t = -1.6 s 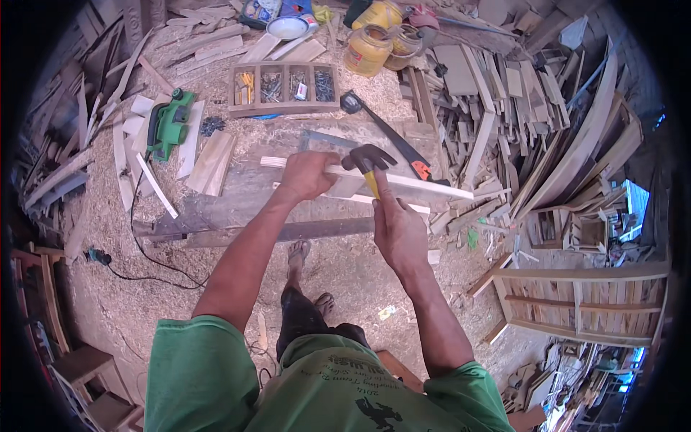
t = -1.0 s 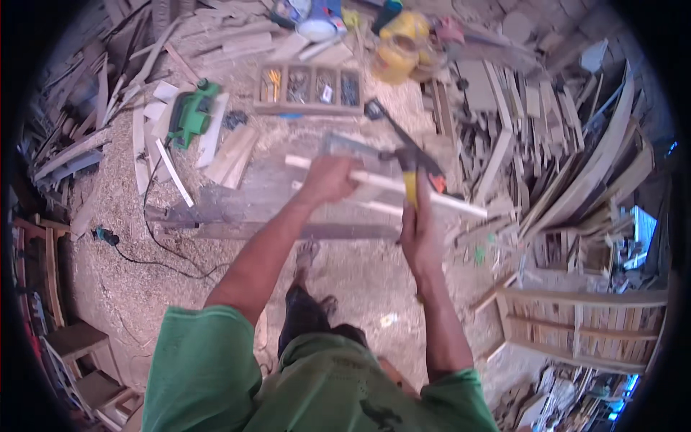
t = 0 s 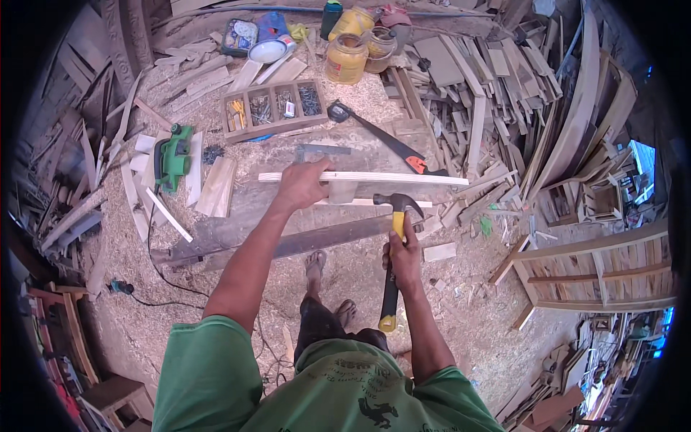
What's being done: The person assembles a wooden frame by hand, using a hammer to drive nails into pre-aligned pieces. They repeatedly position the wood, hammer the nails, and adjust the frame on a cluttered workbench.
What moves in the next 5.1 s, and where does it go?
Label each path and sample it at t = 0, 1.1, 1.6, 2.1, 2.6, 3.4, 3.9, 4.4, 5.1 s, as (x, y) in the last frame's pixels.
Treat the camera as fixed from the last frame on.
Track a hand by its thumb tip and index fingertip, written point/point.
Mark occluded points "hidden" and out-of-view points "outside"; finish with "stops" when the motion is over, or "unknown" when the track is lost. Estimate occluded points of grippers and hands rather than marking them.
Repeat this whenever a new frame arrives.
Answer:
claw hammer with yellow and black handle: (396, 240) (386, 233) (363, 192) (360, 193) (365, 196) (427, 173) (394, 197) stops
left hand: (330, 188)/(328, 172) (331, 184)/(329, 166) (340, 187)/(336, 169) (340, 187)/(337, 171) (339, 187)/(336, 170) (338, 189)/(332, 177) (338, 193)/(335, 182) (329, 181)/(330, 174) (308, 104)/(308, 102)
right hand: (391, 234)/(404, 214) (378, 230)/(392, 203) (368, 208)/(366, 172) (376, 204)/(377, 168) (375, 208)/(382, 173) (392, 194)/(417, 152) (380, 192)/(385, 196) stops

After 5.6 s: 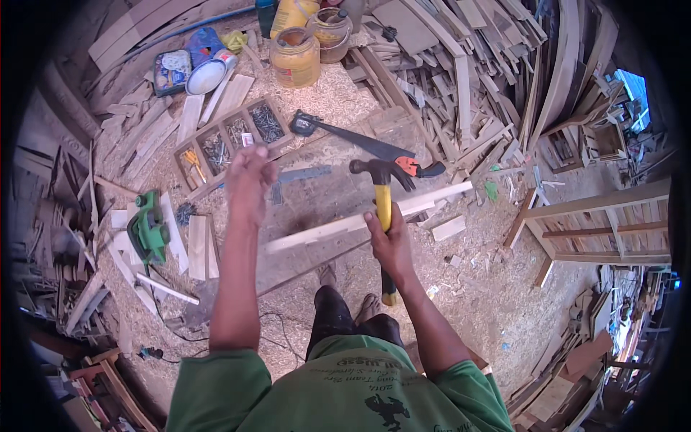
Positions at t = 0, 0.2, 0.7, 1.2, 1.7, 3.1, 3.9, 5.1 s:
claw hammer with yellow and black handle: (384, 214) (379, 212) (376, 212) (378, 248) (379, 249) (399, 267) (448, 289) (471, 318)
small metal nail: hidden (296, 209) (330, 219) (337, 218) (339, 217) hidden hidden hidden
left hand: (265, 150)/(265, 146) (294, 202)/(295, 197) (332, 223)/(330, 218) (334, 225)/(336, 219) (337, 223)/(336, 216) (339, 228)/(334, 210) (340, 226)/(336, 209) (342, 235)/(337, 210)
right hand: (369, 215)/(377, 211) (365, 211)/(374, 207) (364, 213)/(375, 209) (382, 270)/(387, 232) (388, 272)/(389, 233) (402, 286)/(412, 247) (415, 284)/(443, 263) (451, 321)/(512, 319)

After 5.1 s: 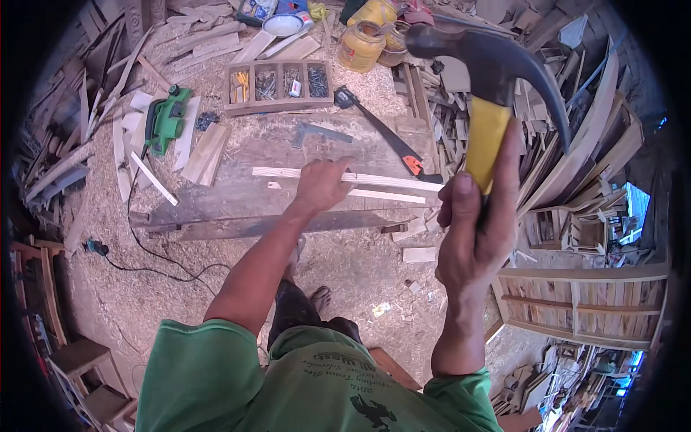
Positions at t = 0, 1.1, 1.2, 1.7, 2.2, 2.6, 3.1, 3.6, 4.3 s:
claw hammer with yellow and black handle: (483, 157) (406, 172) (400, 164) (402, 199) (371, 223) (374, 219) (389, 191) (392, 188) (418, 181)
wooden frame of two pale slats and cross blocks: (354, 184) (363, 186) (363, 182) (366, 181) (361, 196) (361, 190) (366, 178) (366, 174) (362, 172)
left hand: (346, 183)/(350, 162) (352, 188)/(356, 162) (353, 186)/(356, 161) (358, 184)/(359, 173) (349, 205)/(354, 191) (351, 195)/(355, 180) (358, 178)/(358, 168) (362, 174)/(359, 162) (355, 174)/(355, 161)
right hand: (462, 181)/(511, 136) (411, 184)/(401, 149) (405, 183)/(398, 144) (409, 175)/(394, 177) (362, 216)/(355, 212) (365, 215)/(361, 208) (387, 182)/(382, 175) (389, 206)/(403, 172) (409, 196)/(433, 163)

